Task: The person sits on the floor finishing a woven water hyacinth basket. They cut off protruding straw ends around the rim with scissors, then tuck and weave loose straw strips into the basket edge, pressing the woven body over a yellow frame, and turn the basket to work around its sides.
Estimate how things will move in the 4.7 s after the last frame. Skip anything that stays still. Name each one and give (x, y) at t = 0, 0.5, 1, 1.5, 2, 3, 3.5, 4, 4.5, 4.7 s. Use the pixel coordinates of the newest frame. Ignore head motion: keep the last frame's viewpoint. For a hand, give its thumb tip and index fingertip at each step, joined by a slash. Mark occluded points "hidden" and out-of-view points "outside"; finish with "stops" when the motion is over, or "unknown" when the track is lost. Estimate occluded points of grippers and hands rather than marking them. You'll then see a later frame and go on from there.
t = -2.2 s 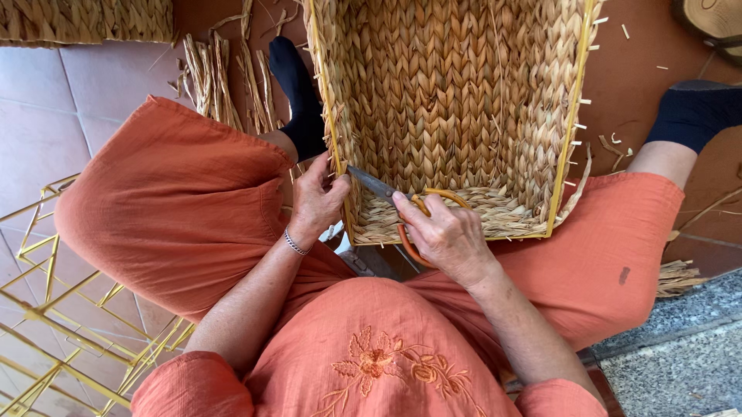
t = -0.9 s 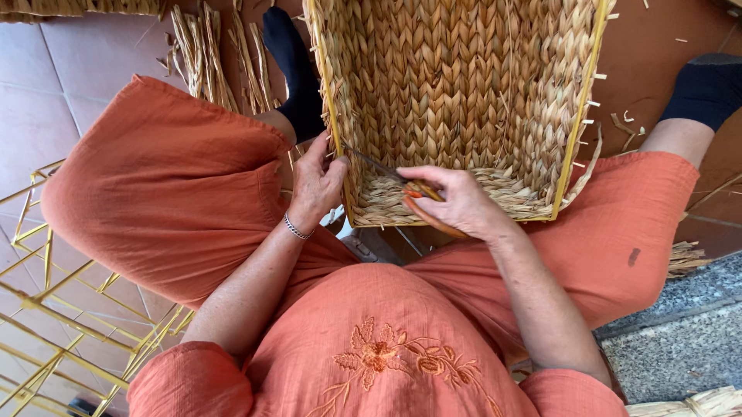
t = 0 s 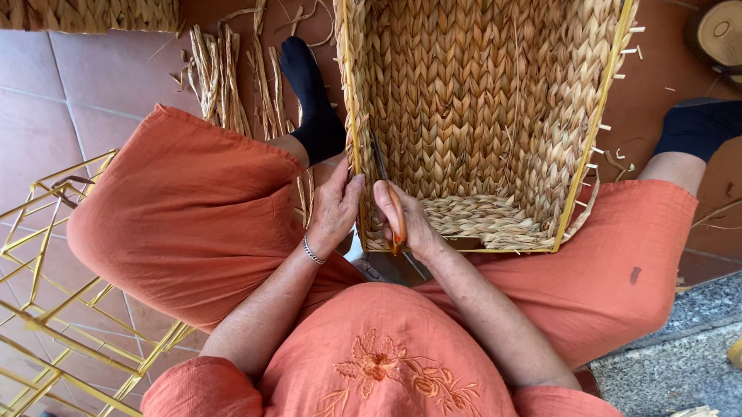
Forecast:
woven water hyacinth basket with yellow rim: (478, 114) (471, 117) (472, 116) (472, 115) (471, 111) (474, 89) stops
orange-handled scissors: (386, 191) (378, 191) (370, 193) (363, 187) (385, 161) (364, 115) (362, 116) (369, 123) (363, 118) (365, 118)
left hand: (360, 176)/(357, 150) (354, 176)/(351, 151) (347, 151)/(343, 131) (346, 150)/(341, 127) (358, 137)/(329, 107) (343, 150)/(339, 105) stops
right hand: (382, 186)/(371, 200) (363, 193)/(368, 182) (348, 212)/(379, 169) (346, 200)/(370, 165) (368, 178)/(389, 144) (346, 131)/(381, 85) (345, 129)/(373, 90) (349, 137)/(383, 91) (345, 136)/(373, 88) (348, 135)/(377, 89)

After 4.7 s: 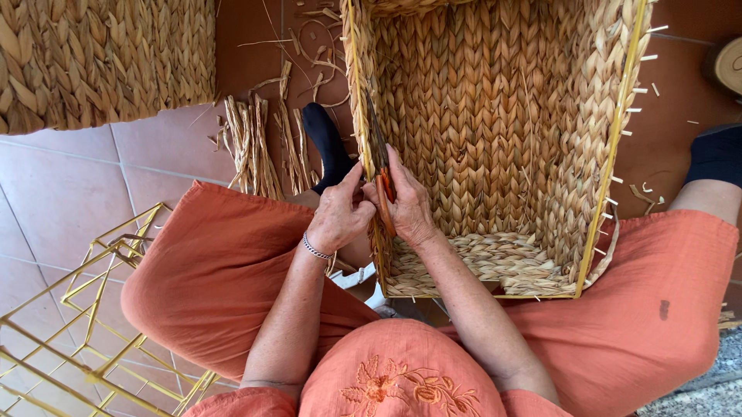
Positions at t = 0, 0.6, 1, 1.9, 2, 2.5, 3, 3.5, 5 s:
woven water hyacinth basket with yellow rim: (488, 141) (488, 141) (487, 141) (487, 141) (487, 141) (486, 141) (484, 142) (479, 146) (463, 149)
orange-handled scissors: (383, 170) (379, 171) (383, 173) (382, 176) (383, 175) (379, 169) (386, 178) (382, 182) (517, 178)
left hand: (365, 201)/(362, 155) (364, 202)/(359, 158) (367, 200)/(361, 159) (364, 202)/(362, 156) (365, 201)/(363, 156) (364, 201)/(363, 155) (337, 151)/(334, 126) (366, 84)/(363, 78) (288, 112)/(299, 95)
right hand: (367, 187)/(393, 143) (365, 185)/(390, 143) (368, 192)/(396, 147) (368, 190)/(390, 152) (368, 191)/(396, 150) (363, 184)/(393, 138) (367, 193)/(394, 151) (365, 200)/(396, 155) (496, 189)/(514, 163)

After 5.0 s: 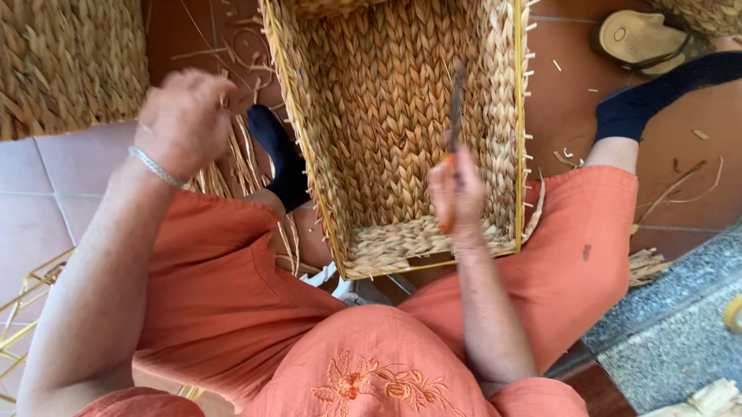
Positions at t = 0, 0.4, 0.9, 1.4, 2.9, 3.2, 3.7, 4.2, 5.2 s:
woven water hyacinth basket with yellow rim: (400, 130) (400, 130) (391, 137) (393, 125) (429, 70) (428, 78) (422, 88) (422, 75) hidden
orange-handled scissors: (452, 153) (650, 199) (614, 205) (596, 208) (686, 268) (615, 211) (562, 200) (535, 206) (486, 217)
left hand: (224, 111)/(233, 93) (340, 252)/(349, 234) (375, 267)/(376, 255) (368, 256)/(371, 246) (354, 57)/(325, 44) (340, 49)/(316, 30) (109, 21)/(119, 9) (307, 77)/(294, 61) unknown
right hand: (436, 166)/(447, 140) (637, 202)/(648, 181) (592, 203)/(617, 190) (578, 208)/(591, 198) (661, 276)/(685, 253) (588, 227)/(616, 197) (536, 211)/(560, 196) (478, 237)/(489, 226) (478, 232)/(482, 232)

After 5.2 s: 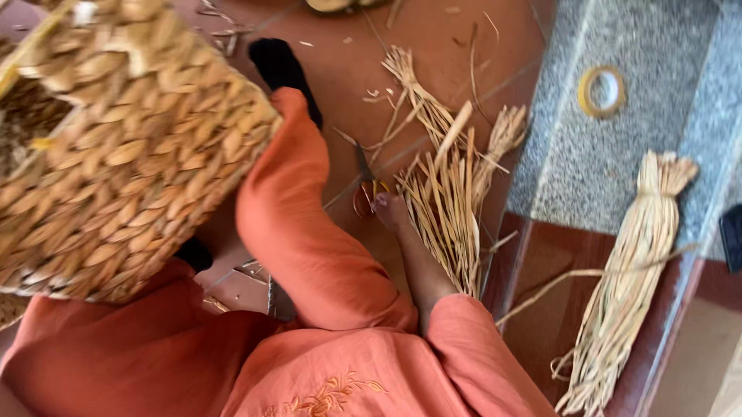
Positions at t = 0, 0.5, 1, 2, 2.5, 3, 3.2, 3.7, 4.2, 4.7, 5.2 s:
orange-handled scissors: (368, 180) (368, 183) (368, 183) (368, 182) (371, 187) (386, 190) (357, 202) (344, 201) (355, 214) (363, 214) (372, 205)
flat dried straw strip: hidden (432, 180) (425, 167) (156, 155) (173, 177) (221, 163) (212, 178) (219, 192) (228, 195) (238, 198) (226, 200)
right hand: (367, 195)/(374, 193) (427, 188)/(430, 187) (422, 183)/(425, 178) (360, 200)/(367, 194) (366, 195)/(377, 175) (397, 204)/(371, 181) (379, 231)/(344, 180) (363, 235)/(333, 180) (375, 250)/(343, 191) (375, 235)/(352, 198) (361, 213)/(379, 184)

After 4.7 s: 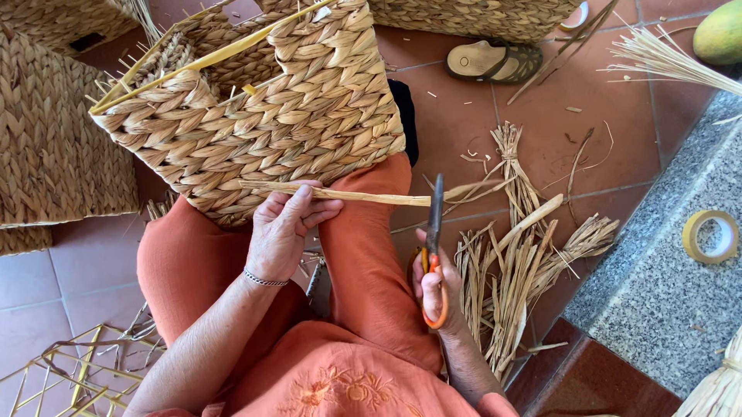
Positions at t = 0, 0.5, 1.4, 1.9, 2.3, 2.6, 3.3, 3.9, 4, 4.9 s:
woven water hyacinth basket with yellow rim: (257, 104) (257, 104) (257, 104) (272, 94) (276, 86) (276, 87) (287, 90) stops
orange-handled scissors: (432, 253) (431, 251) (394, 255) hidden hidden hidden hidden hidden hidden hidden
flat dried straw strip: (336, 193) (327, 191) (447, 128) (346, 86) (350, 97) (367, 114) (394, 119) (386, 149) (385, 130) (311, 75)
left hand: (299, 192)/(313, 191) (292, 192)/(313, 184) (293, 198)/(286, 152) (322, 84)/(311, 62) (324, 70)/(317, 77) (324, 72)/(325, 81) (328, 86)/(346, 84) (319, 94)/(327, 98) (324, 90)/(329, 98) (329, 86)/(338, 82)
right hand: (435, 276)/(422, 236) (416, 255)/(443, 235) (448, 111)/(437, 98) (347, 87)/(336, 66) (345, 91)/(331, 68) (345, 101)/(318, 71) (330, 82)/(329, 75) (384, 143)/(368, 124) (375, 137)/(370, 121) (306, 49)/(329, 58)

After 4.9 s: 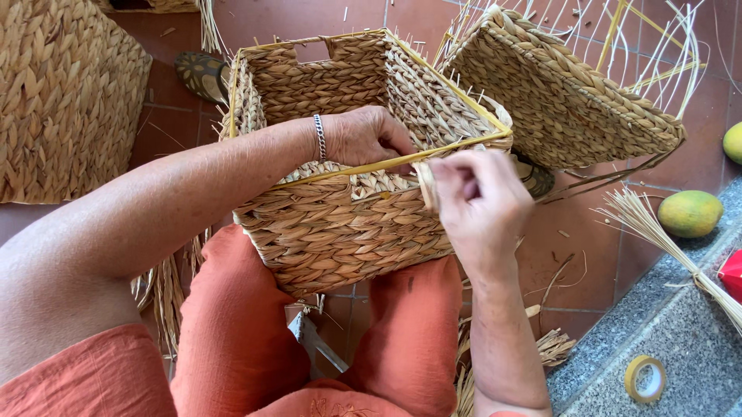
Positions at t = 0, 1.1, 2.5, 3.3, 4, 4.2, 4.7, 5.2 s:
flat dried straw strip: (427, 188) (413, 178) (413, 178) (406, 224) (398, 212) (396, 221) (399, 229) (400, 238)
left hand: (405, 173)/(413, 171) (403, 162)/(414, 161) (403, 174)/(407, 176) (397, 190)/(404, 183) (390, 204)/(417, 166) (385, 202)/(400, 169) (398, 198)/(394, 182) (388, 201)/(396, 186)
right hand: (434, 166)/(449, 179) (424, 220)/(416, 190) (401, 200)/(423, 202) (411, 266)/(415, 269) (391, 228)/(397, 242) (388, 249)/(397, 263) (393, 262)/(407, 279) (390, 287)/(410, 308)

